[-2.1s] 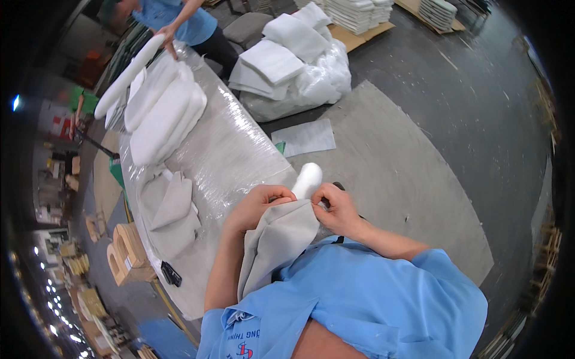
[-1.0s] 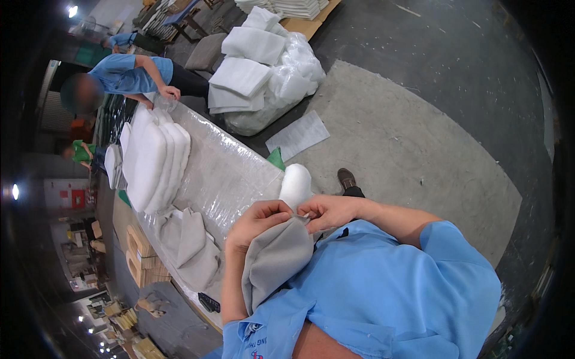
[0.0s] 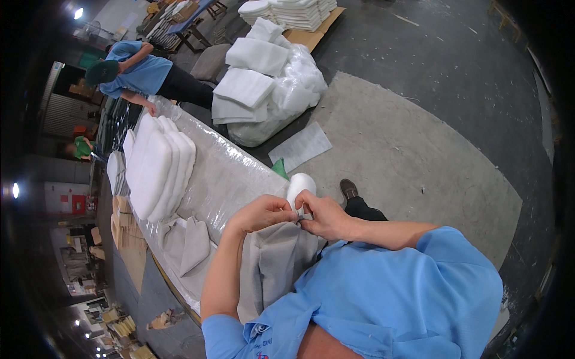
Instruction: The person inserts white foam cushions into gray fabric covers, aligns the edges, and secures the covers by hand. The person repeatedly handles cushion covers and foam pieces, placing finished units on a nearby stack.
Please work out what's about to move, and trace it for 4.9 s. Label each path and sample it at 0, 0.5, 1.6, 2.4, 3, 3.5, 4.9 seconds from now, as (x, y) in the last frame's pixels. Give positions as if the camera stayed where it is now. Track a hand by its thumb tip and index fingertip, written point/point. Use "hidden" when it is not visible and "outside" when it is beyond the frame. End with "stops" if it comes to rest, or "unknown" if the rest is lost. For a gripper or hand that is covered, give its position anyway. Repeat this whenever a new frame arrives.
gray fabric cushion cover: (277, 260) (274, 254) (288, 226) (296, 207) (315, 213) stops
left hand: (294, 218)/(291, 221) (295, 211)/(294, 210) (301, 182)/(301, 179) (310, 165)/(312, 171) (322, 171)/(321, 175) (324, 167)/(323, 171) (289, 198)/(294, 201)
right hand: (302, 224)/(300, 205) (303, 224)/(309, 222) (306, 183)/(308, 186) (313, 169)/(314, 177) (322, 183)/(318, 189) (321, 163)/(312, 178) (318, 157)/(313, 174)

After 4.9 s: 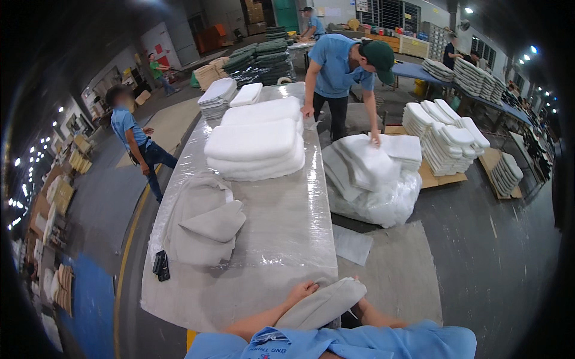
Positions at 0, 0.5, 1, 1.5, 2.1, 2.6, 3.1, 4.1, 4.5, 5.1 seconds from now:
gray fabric cushion cover: (322, 304) (313, 307) (312, 307) (288, 312) (266, 267) (298, 287) (306, 318) (303, 323) (309, 328) (304, 316)
white foam cushion: hidden hidden hidden hidden (193, 258) (318, 224) (331, 278) (335, 286) (324, 295) hidden
left hand: (321, 283)/(318, 286) (282, 303)/(276, 309) (263, 317)/(258, 322) (246, 313)/(246, 318) (258, 298)/(244, 282) (279, 265)/(282, 263) (290, 296)/(286, 291) (304, 302)/(299, 301) (312, 306)/(309, 303) (307, 297)/(310, 294)
right hand: (357, 274)/(341, 280) (352, 275)/(341, 280) (354, 269)/(352, 274) (297, 324)/(276, 306) (289, 285)/(288, 262) (309, 314)/(307, 299) (324, 341)/(318, 331) (350, 276)/(346, 284) (333, 292)/(330, 292) (317, 286)/(313, 283)

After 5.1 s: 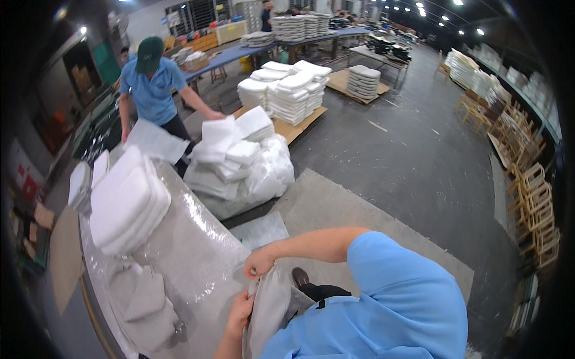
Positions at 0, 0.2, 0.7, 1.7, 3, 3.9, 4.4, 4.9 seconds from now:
gray fabric cushion cover: (271, 310) (271, 303) (278, 301) (262, 307) (296, 298) (292, 296) (290, 298) (286, 295)
left hand: (258, 293)/(259, 289) (258, 284)/(258, 283) (262, 288)/(258, 292) (249, 284)/(256, 287) (272, 268)/(271, 277) (270, 264)/(267, 273) (271, 266)/(266, 270) (273, 267)/(269, 266)
right hand: (257, 279)/(252, 280) (255, 281)/(248, 281) (265, 281)/(261, 282) (272, 271)/(272, 275) (293, 263)/(281, 271) (288, 262)/(276, 270) (291, 257)/(294, 257) (280, 254)/(280, 256)

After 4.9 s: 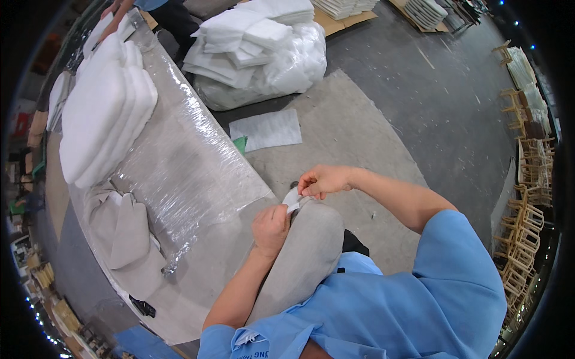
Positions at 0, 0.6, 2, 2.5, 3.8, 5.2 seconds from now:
gray fabric cushion cover: (301, 254) (301, 255) (287, 255) (290, 248) (253, 265) (266, 257)
left hand: (289, 211)/(285, 210) (298, 204)/(290, 208) (281, 207)/(284, 194) (279, 223)/(279, 208) (215, 295)/(217, 287) (268, 234)/(269, 231)
right hand: (302, 195)/(301, 196) (302, 201)/(305, 201) (293, 200)/(290, 206) (308, 185)/(293, 200) (298, 258)/(266, 255) (293, 240)/(295, 225)

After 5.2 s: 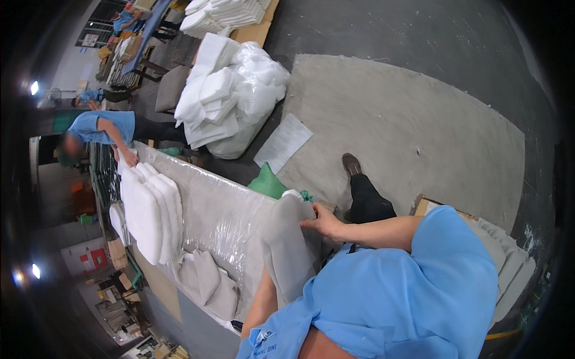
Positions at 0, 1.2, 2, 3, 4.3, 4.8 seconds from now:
gray fabric cushion cover: (289, 247) (284, 249) (290, 245) (319, 225) (311, 235) (298, 236)
left hand: (282, 229)/(289, 226) (299, 198)/(297, 201) (307, 191)/(302, 195) (321, 177)/(318, 183) (297, 237)/(295, 236) (280, 250)/(277, 252)
right hand: (297, 224)/(301, 211) (303, 202)/(302, 212) (311, 194)/(306, 201) (319, 179)/(313, 187) (289, 166)/(300, 184) (275, 186)/(288, 191)

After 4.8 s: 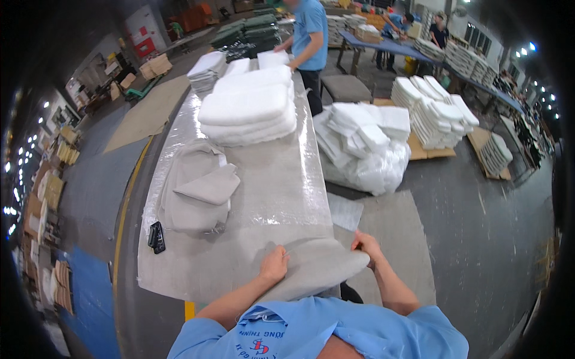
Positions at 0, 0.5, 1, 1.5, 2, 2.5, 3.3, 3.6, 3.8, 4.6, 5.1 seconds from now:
gray fabric cushion cover: (314, 267) (304, 272) (305, 277) (307, 271) (307, 280) (301, 272) (319, 206) (289, 254) (295, 273) (305, 287) (303, 286)
left hand: (289, 256)/(283, 255) (283, 268)/(278, 269) (280, 264)/(276, 270) (272, 270)/(266, 273) (268, 277)/(263, 281) (250, 288)/(242, 288) (261, 269)/(266, 262) (231, 249)/(251, 247) (262, 260)/(265, 261) (284, 260)/(279, 264) (283, 257)/(278, 261)
right hand: (354, 233)/(351, 244) (314, 246)/(320, 242) (314, 243)/(320, 245) (314, 249)/(320, 249) (312, 251)/(319, 253) (343, 236)/(347, 234) (346, 228)/(350, 202) (333, 267)/(320, 244) (320, 286)/(301, 271) (309, 257)/(313, 255) (308, 249)/(313, 249)

